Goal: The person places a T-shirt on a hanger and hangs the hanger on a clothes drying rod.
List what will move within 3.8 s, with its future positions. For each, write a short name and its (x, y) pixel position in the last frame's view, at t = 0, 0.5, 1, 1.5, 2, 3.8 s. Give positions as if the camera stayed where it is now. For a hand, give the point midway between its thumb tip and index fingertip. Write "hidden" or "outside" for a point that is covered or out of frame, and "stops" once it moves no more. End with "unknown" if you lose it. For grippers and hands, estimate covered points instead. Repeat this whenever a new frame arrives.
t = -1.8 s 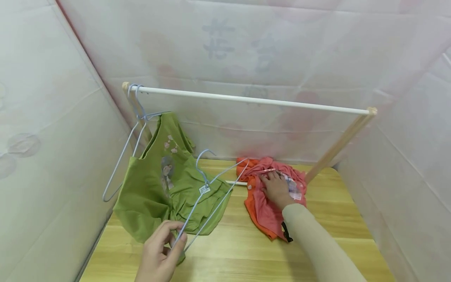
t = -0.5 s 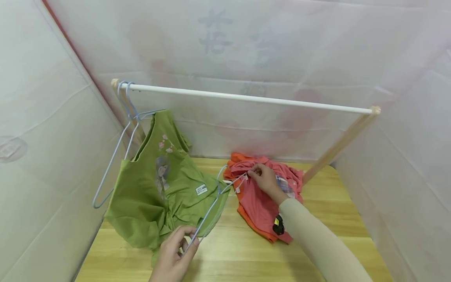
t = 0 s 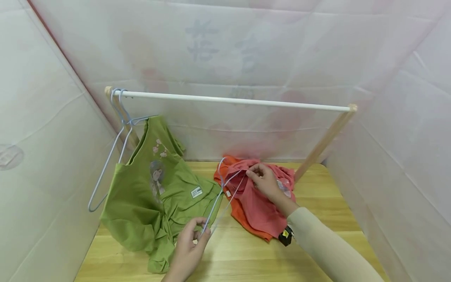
light blue wire hanger: (224, 190) (239, 173) (249, 157) (256, 169) (263, 163) (276, 161)
left hand: (212, 229) (233, 211) (240, 196) (239, 211) (246, 203) unknown
right hand: (251, 172) (258, 171) (260, 174) (282, 139) (266, 158) (273, 155)

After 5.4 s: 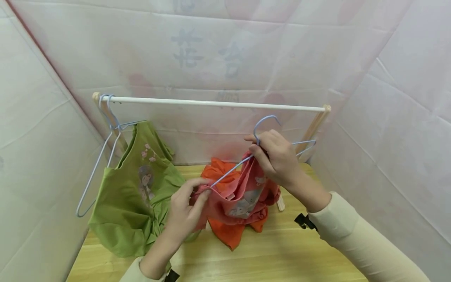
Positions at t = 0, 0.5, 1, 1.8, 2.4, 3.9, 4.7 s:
light blue wire hanger: (258, 151) (232, 168) (248, 162) (240, 165) (224, 173) (211, 179) (212, 180)
left hand: (212, 188) (230, 175) (207, 190) (220, 187) (225, 179) stops
right hand: (251, 143) (231, 175) (248, 163) (236, 164) (228, 176) (279, 164) (264, 171)

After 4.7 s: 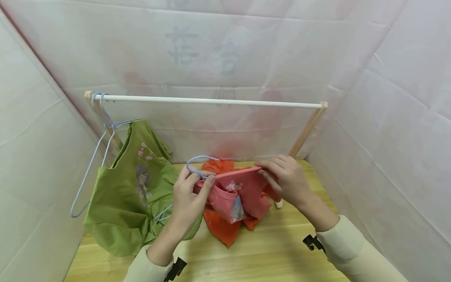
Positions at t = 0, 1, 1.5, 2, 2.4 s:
light blue wire hanger: (206, 179) (231, 170) (243, 162) (261, 157) (265, 156)
left hand: (216, 178) (212, 180) (190, 185) (173, 191) (171, 187)
right hand: (259, 169) (240, 174) (254, 166) (271, 161) (275, 160)

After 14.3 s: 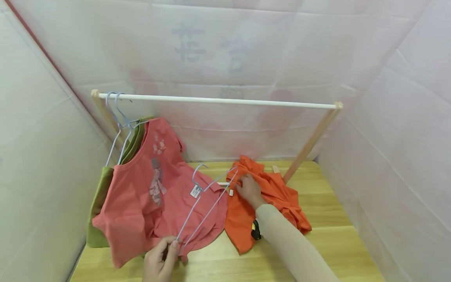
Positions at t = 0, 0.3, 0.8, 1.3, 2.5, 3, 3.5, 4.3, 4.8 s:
orange T-shirt: (264, 199) (264, 200) (266, 200) (262, 202) (253, 203) (253, 204) (253, 211) (255, 212) (257, 209)
light blue wire hanger: (203, 193) (206, 198) (209, 195) (219, 188) (226, 185) (229, 184) (234, 181) (241, 174) (253, 167)
left hand: (178, 245) (181, 248) (189, 240) (200, 231) (208, 231) (209, 232) (215, 229) (227, 221) (211, 211)
right hand: (239, 185) (241, 182) (242, 179) (235, 184) (255, 168) (249, 163) (240, 175) (240, 173) (250, 165)

